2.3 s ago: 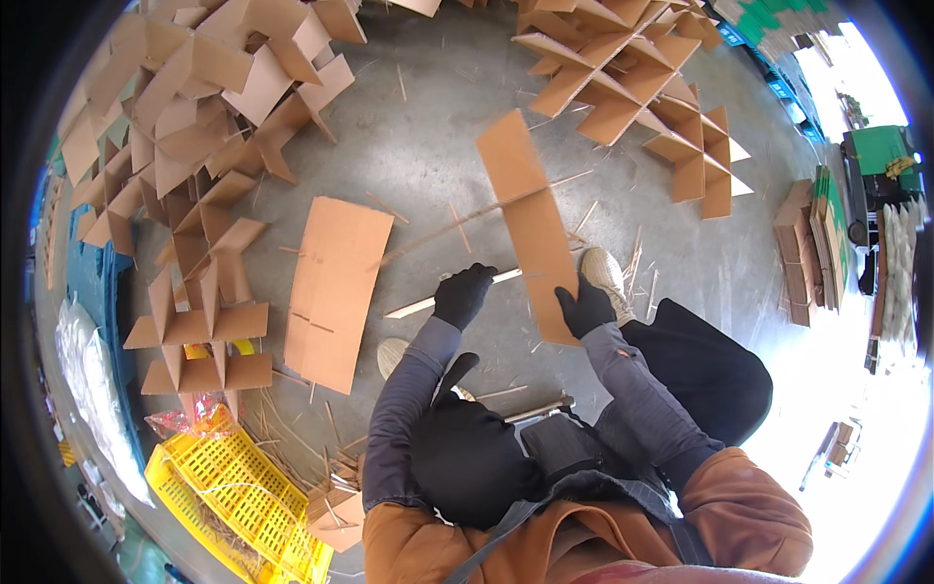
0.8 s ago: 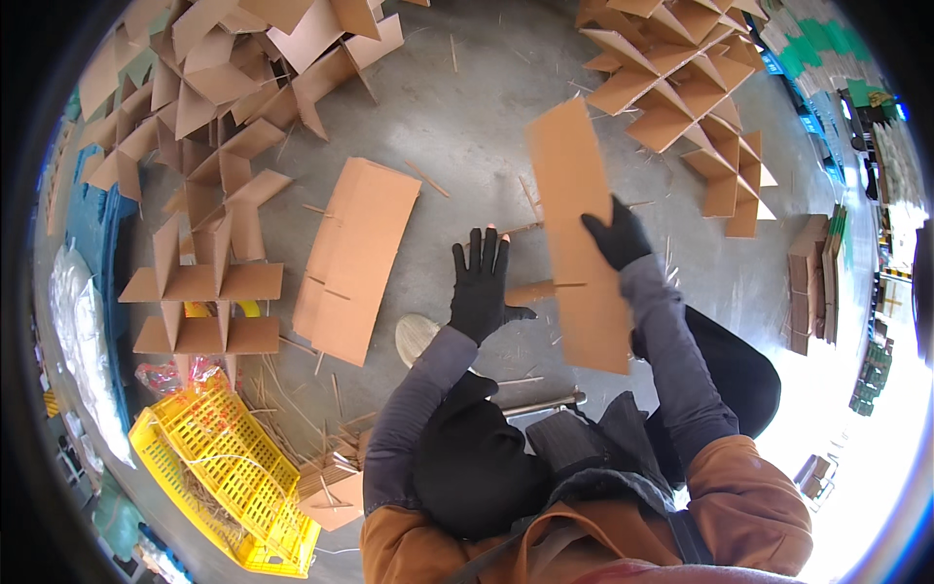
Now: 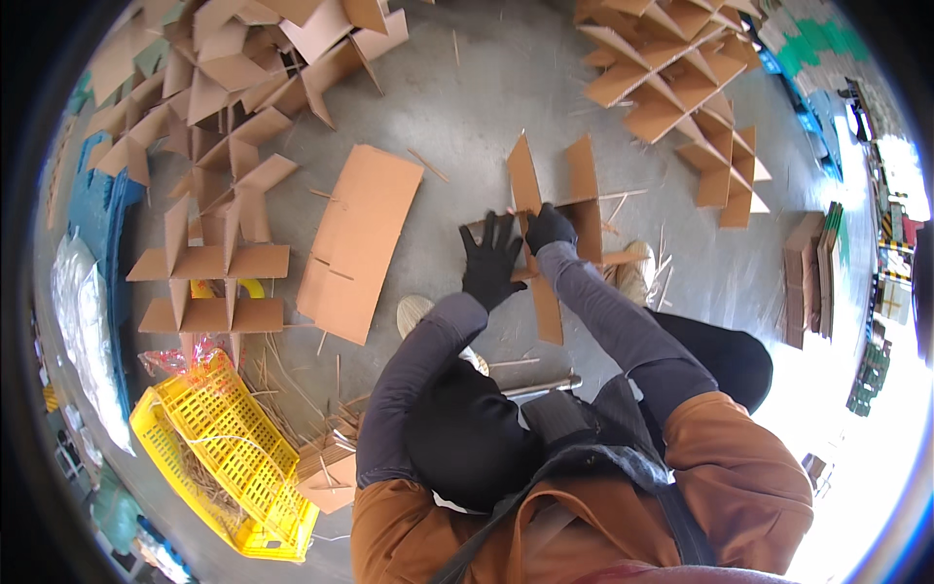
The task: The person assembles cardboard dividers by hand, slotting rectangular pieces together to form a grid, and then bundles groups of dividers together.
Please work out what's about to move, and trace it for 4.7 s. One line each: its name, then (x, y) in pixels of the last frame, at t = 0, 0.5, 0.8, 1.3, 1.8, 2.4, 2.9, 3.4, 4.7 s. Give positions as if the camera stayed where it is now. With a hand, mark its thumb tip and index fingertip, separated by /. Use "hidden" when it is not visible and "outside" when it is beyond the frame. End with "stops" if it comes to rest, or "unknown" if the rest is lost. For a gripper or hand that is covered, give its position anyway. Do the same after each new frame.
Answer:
slotted cardboard strip: (585, 219) (579, 219) (608, 158) hidden hidden hidden hidden hidden hidden
slotted cardboard strip: (566, 204) (546, 207) (545, 162) hidden hidden hidden hidden hidden hidden
slotted cardboard strip: (591, 263) (567, 266) (557, 262) hidden hidden hidden hidden hidden hidden
slotted cardboard strip: (534, 237) (521, 237) (525, 175) hidden hidden hidden hidden hidden hidden
slotted cardboard strip: hidden hidden hidden hidden (563, 236) (496, 218) (511, 248) (499, 246) (547, 152)
slotted cardboard strip: hidden hidden (349, 244) (341, 241) (390, 228) (423, 232) (467, 253) (466, 249) (459, 112)
slotted cardboard strip: hidden hidden hidden hidden hidden (322, 230) (322, 230) (322, 230) (433, 225)
left hand: (527, 280)/(518, 240) (514, 295)/(511, 292) (354, 276)/(344, 266) (385, 275)/(329, 261) (407, 254)/(359, 229) (418, 249)/(408, 246) (469, 252)/(473, 238) (462, 254)/(469, 235) (422, 233)/(419, 222)
right hand: (529, 218)/(543, 217) (516, 235)/(528, 230) (541, 205)/(563, 181) (446, 98)/(465, 80) (561, 233)/(578, 213) (512, 224)/(524, 209) (514, 247)/(525, 233) (499, 249)/(509, 242) (558, 226)/(572, 208)

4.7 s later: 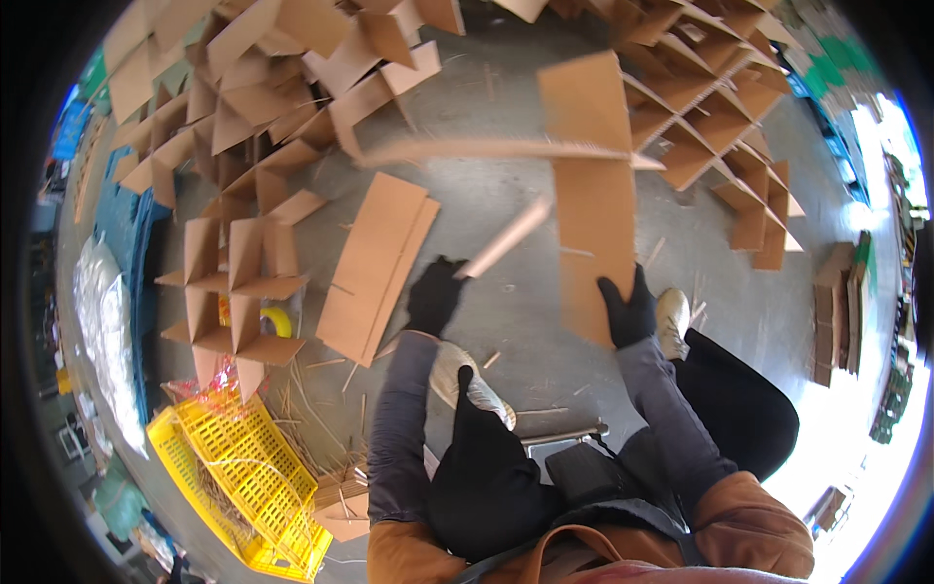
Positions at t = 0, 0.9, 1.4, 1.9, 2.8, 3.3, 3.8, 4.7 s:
slotted cardboard strip: (595, 201) (591, 244) (557, 251) (557, 251) (557, 251) (557, 251) (566, 256) hidden
slotted cardboard strip: (504, 149) (552, 234) (571, 228) (571, 228) (571, 228) (564, 224) (561, 240) hidden
slotted cardboard strip: (474, 267) (578, 297) (569, 305) (569, 305) (556, 311) (564, 309) (564, 305) hidden
slotted cardboard strip: (368, 266) (368, 266) (496, 230) (531, 280) (517, 284) (505, 290) (508, 279) hidden
slotted cardboard strip: hidden hidden (379, 275) (379, 275) (379, 275) (379, 275) (379, 275) (409, 252)
left hand: (463, 276)/(460, 264) (440, 262)/(398, 249) (507, 325)/(443, 270) (489, 265)/(479, 234) (517, 330)/(520, 325) (495, 258)/(495, 246) (505, 260)/(509, 248) (461, 322)/(396, 300)
right hand: (603, 279)/(619, 260) (607, 308)/(615, 296) (488, 287)/(512, 247) (554, 259)/(572, 247) (525, 258)/(538, 243) (527, 277)/(540, 268) (522, 262)/(536, 254) (461, 180)/(486, 138)

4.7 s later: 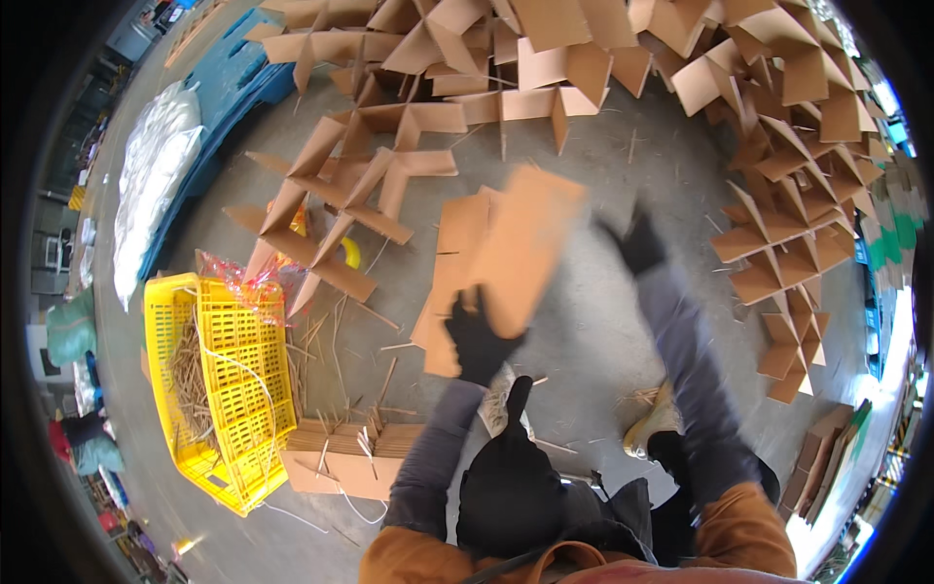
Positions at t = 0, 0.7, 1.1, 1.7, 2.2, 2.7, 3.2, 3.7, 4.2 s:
slotted cardboard strip: (522, 251) (597, 282) (585, 318) (594, 327) (659, 313) (630, 305) (633, 320) (625, 306) (625, 306)
slotted cardboard strip: (460, 270) (509, 308) (556, 300) (559, 314) (572, 289) (588, 259) (578, 301) stops
slotted cardboard strip: hidden (474, 264) (474, 264) (474, 264) (489, 278) (577, 345) (592, 355) (584, 353) (584, 353)
slotted cardboard strip: hidden hidden hidden hidden (438, 264) (438, 264) (462, 275) (526, 258) (680, 323)
left hand: (532, 334)/(486, 288) (547, 296)/(550, 286) (553, 304)/(557, 297) (528, 288)/(523, 273) (506, 277)/(500, 258) (588, 347)/(591, 343) (480, 284)/(449, 250) (479, 321)/(470, 299) (483, 265)/(452, 246)
right hand: (607, 214)/(634, 190) (600, 285)/(613, 259) (581, 326)/(593, 289) (599, 318)/(609, 296) (654, 357)/(670, 351) (625, 356)/(646, 330) (645, 367)/(666, 332) (567, 293)/(574, 273) (688, 305)/(694, 298)

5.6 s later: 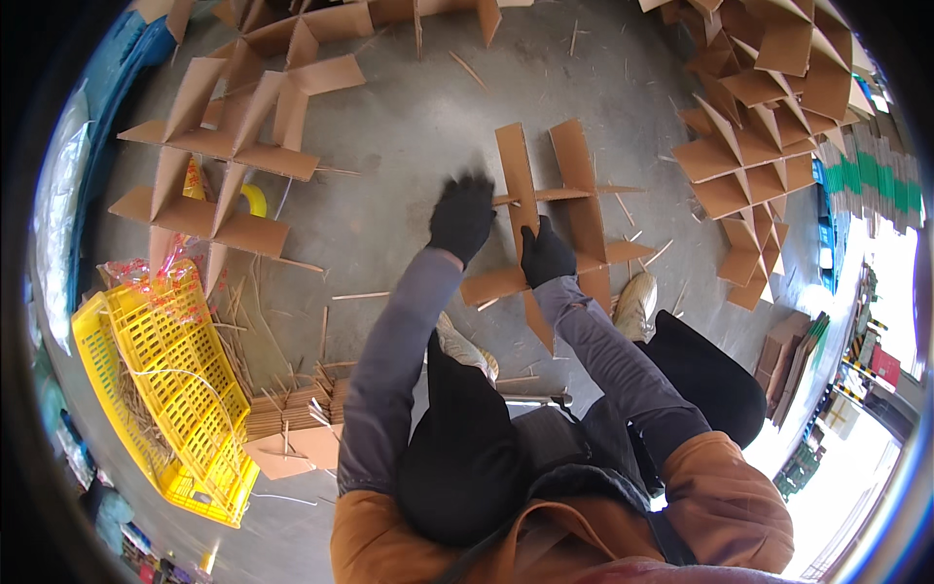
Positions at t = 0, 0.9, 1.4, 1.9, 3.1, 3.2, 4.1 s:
slotted cardboard strip: (584, 216) (611, 238) hidden hidden hidden hidden hidden
slotted cardboard strip: (540, 196) (598, 248) hidden hidden hidden hidden hidden
slotted cardboard strip: (555, 270) (587, 310) hidden hidden hidden hidden hidden
stack of slotted cardboard strips: (299, 431) (299, 431) (299, 431) (326, 426) (320, 375) (320, 371) (309, 371)
left hand: (494, 222)/(499, 209) (296, 380)/(277, 380) (341, 449)/(337, 436) (349, 444)/(355, 421) (349, 404)/(294, 384) (377, 410)/(308, 389) (365, 382)/(302, 378)
right hand: (525, 229)/(536, 225) (544, 276)/(558, 257) unknown

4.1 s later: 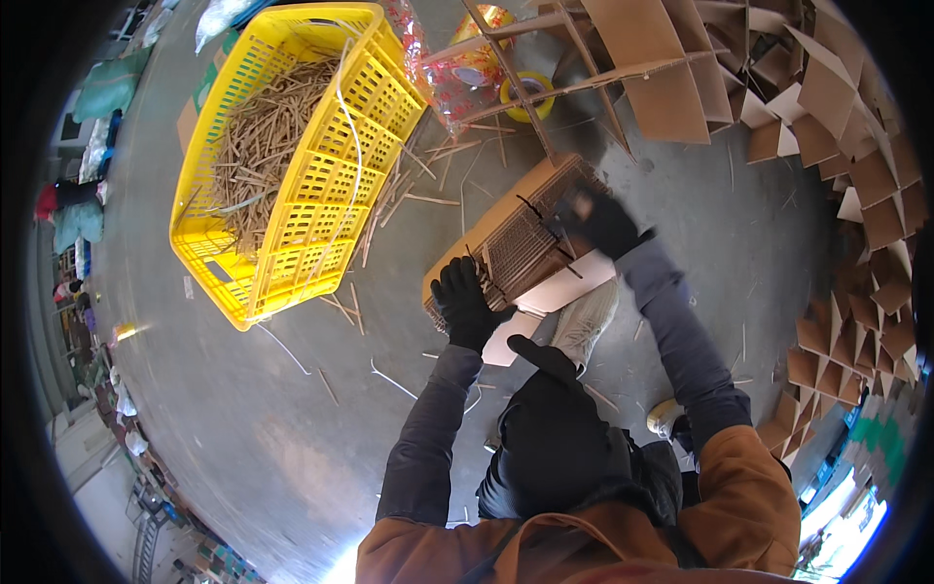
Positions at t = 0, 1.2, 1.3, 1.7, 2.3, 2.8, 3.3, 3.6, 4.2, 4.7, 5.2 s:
stack of slotted cardboard strips: (522, 255) (467, 237) (498, 219) (483, 220) (499, 220) stops
slotted cardboard strip: hidden hidden (534, 250) (534, 228) (673, 367) (648, 345) (620, 359) (669, 338) (697, 347) (688, 350) (682, 360)
slotted cardboard strip: hidden hidden hidden hidden (515, 230) (588, 313) (603, 334) (653, 292) (694, 262) (667, 299) (661, 297)
slotted cardboard strip: hidden hidden hidden hidden hidden (542, 260) (542, 260) (533, 250) (632, 346) (634, 360) (628, 362)
left hand: (516, 307)/(466, 258) (458, 261)/(402, 208) (469, 261)/(412, 206) (495, 277)/(464, 226) (514, 249)/(505, 220) (614, 324)/(621, 316) (624, 340)/(626, 333) (527, 248)/(515, 221) (652, 353)/(660, 349) (643, 363)/(654, 360) (641, 372)/(653, 371)
right hand: (564, 211)/(567, 185) (401, 124)/(401, 98) (559, 199)/(555, 206) (553, 238)/(558, 242) (686, 349)/(696, 347) (653, 358)/(666, 348) (622, 356)/(631, 354) (659, 365)/(683, 362) (676, 401)/(682, 399) (666, 407)/(670, 408) (663, 410)/(668, 412)

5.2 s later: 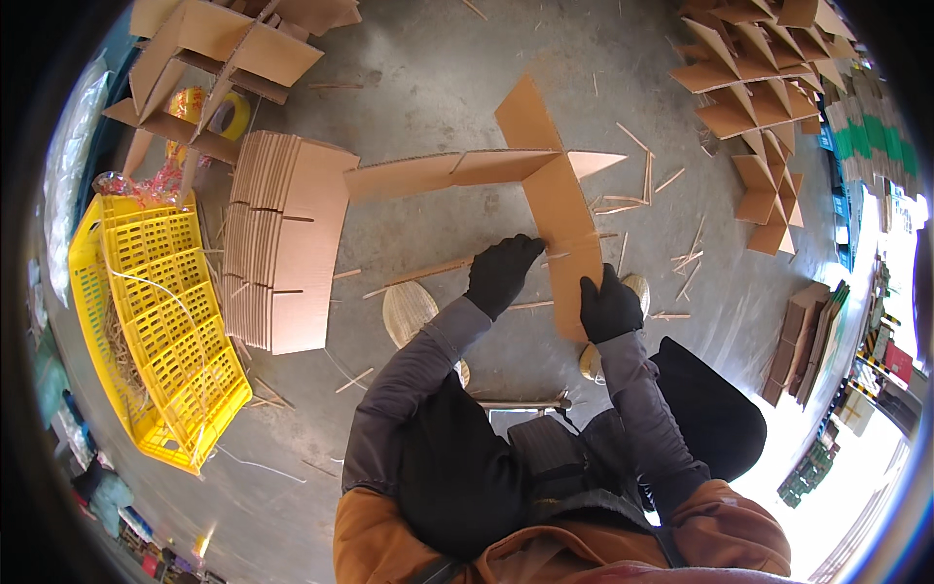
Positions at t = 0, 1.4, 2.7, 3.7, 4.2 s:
stack of slotted cardboard strips: (285, 239) (285, 239) (285, 239) (285, 239) (297, 221)
slotted cardboard strip: (559, 209) (561, 195) (561, 195) (587, 194) (653, 112)
slotted cardboard strip: (482, 166) (511, 191) (511, 191) (534, 178) (619, 50)
slotted cardboard strip: (489, 258) (532, 245) (509, 271) (561, 253) (617, 111)
slotted cardboard strip: (309, 248) (339, 253) (508, 225) (514, 215) (599, 79)
left hand: (525, 255)/(538, 243) (348, 270)/(301, 258) (489, 290)/(483, 278) (424, 263)/(404, 240) (330, 245)/(282, 238)
right hand: (579, 277)/(593, 273) (502, 272)/(518, 247) (507, 194)/(520, 185) (514, 210)/(519, 195) (393, 232)/(409, 230)

